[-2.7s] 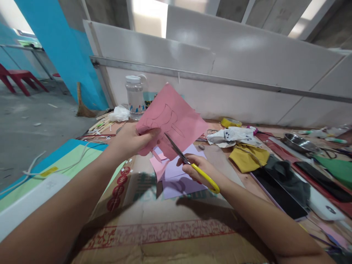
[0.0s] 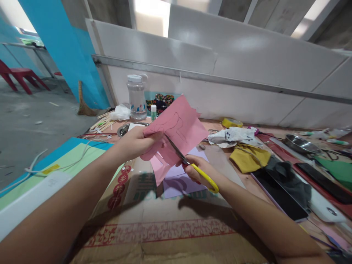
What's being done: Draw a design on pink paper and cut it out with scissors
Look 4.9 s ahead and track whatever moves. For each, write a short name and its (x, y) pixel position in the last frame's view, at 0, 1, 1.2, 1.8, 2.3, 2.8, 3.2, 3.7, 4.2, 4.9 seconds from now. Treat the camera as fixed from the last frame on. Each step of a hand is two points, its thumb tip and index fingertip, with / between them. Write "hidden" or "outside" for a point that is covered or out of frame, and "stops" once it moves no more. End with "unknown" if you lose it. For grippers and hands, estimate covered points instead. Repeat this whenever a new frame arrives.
pink paper with drawn design: (173, 133) (174, 132) (174, 132) (174, 134) (174, 135) (175, 136) (175, 136) (171, 135) (168, 124) (177, 120)
scissors with yellow and red handles: (188, 163) (187, 162) (187, 162) (187, 163) (187, 164) (186, 164) (187, 163) (197, 161) (213, 148) (203, 146)
left hand: (166, 135)/(162, 144) (166, 135)/(162, 143) (165, 135)/(161, 140) (164, 135)/(160, 141) (164, 140)/(166, 143) (164, 141)/(166, 144) (163, 141)/(165, 144) (160, 134)/(154, 143) (161, 132)/(158, 135) (174, 117)/(167, 124)
right hand: (182, 168)/(177, 168) (180, 171)/(178, 168) (179, 171)/(178, 168) (186, 169)/(178, 170) (187, 170)/(180, 170) (181, 171)/(182, 171) (180, 171)/(182, 170) (194, 170)/(187, 166) (218, 148)/(194, 148) (210, 148)/(191, 153)

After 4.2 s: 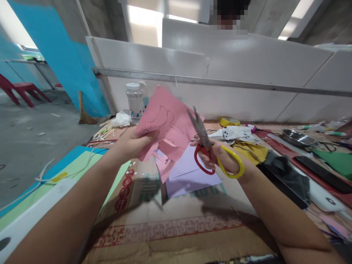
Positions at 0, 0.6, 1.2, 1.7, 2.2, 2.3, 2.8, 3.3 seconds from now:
pink paper with drawn design: (167, 128) (175, 123) (172, 120) (184, 127) (181, 130) stops
scissors with yellow and red handles: (209, 147) (200, 146) (191, 152) (193, 153) (194, 151) stops
left hand: (161, 136)/(158, 138) (172, 121)/(166, 128) (168, 119)/(163, 126) (180, 129)/(175, 135) (182, 133)/(179, 138) (183, 135)/(179, 139) (184, 134)/(179, 137) (184, 134)/(180, 136)
right hand: (213, 147)/(192, 148) (206, 147)/(190, 153) (196, 152)/(184, 160) (192, 154)/(181, 159) (194, 154)/(180, 153) stops

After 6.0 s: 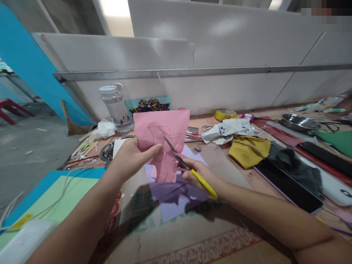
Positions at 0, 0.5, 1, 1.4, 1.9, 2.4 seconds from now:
pink paper with drawn design: (163, 139) (162, 139) (163, 137) (163, 136) (164, 137) (161, 148)
scissors with yellow and red handles: (186, 165) (186, 165) (188, 163) (189, 163) (194, 170) (190, 169)
left hand: (161, 146)/(151, 161) (163, 146)/(156, 161) (165, 147)/(155, 161) (169, 147)/(155, 157) (162, 152)/(157, 160) (149, 137)/(148, 134)
right hand: (181, 176)/(173, 171) (181, 175)/(176, 170) (184, 171)/(179, 170) (185, 171)/(179, 170) (183, 189)/(178, 173) (181, 184)/(180, 170)

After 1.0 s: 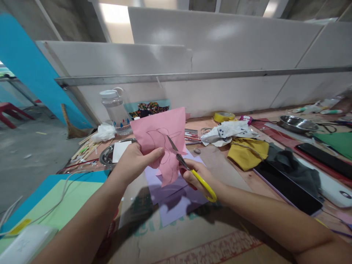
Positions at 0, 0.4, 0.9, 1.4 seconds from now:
pink paper with drawn design: (162, 140) (162, 139) (163, 140) (160, 151)
scissors with yellow and red handles: (186, 166) (188, 166) (193, 173) (189, 171)
left hand: (164, 149)/(154, 164) (168, 149)/(154, 160) (161, 154)/(156, 162) (148, 141)/(147, 137)
right hand: (182, 173)/(178, 173) (183, 174)/(178, 172) (181, 191)/(177, 175) (180, 187)/(179, 172)

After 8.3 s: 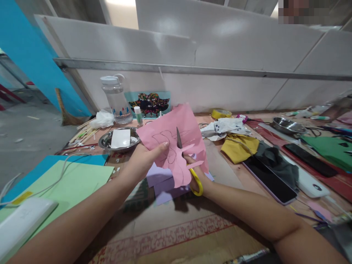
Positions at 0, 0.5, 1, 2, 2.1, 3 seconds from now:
pink paper with drawn design: (174, 142) (172, 143) (171, 142) (170, 144) (170, 144) (165, 145)
left hand: (169, 141)/(169, 143) (170, 141)/(168, 141) (169, 142)/(163, 154) (165, 142)/(159, 154) (166, 142)/(160, 154) (162, 141)/(153, 158)

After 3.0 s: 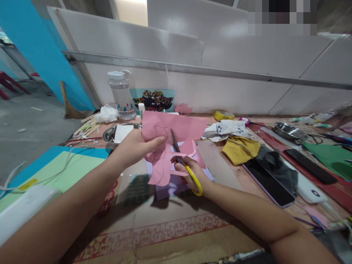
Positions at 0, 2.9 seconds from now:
pink paper with drawn design: (169, 142) (155, 152)
left hand: (166, 138)/(157, 154) (152, 130)/(141, 140)

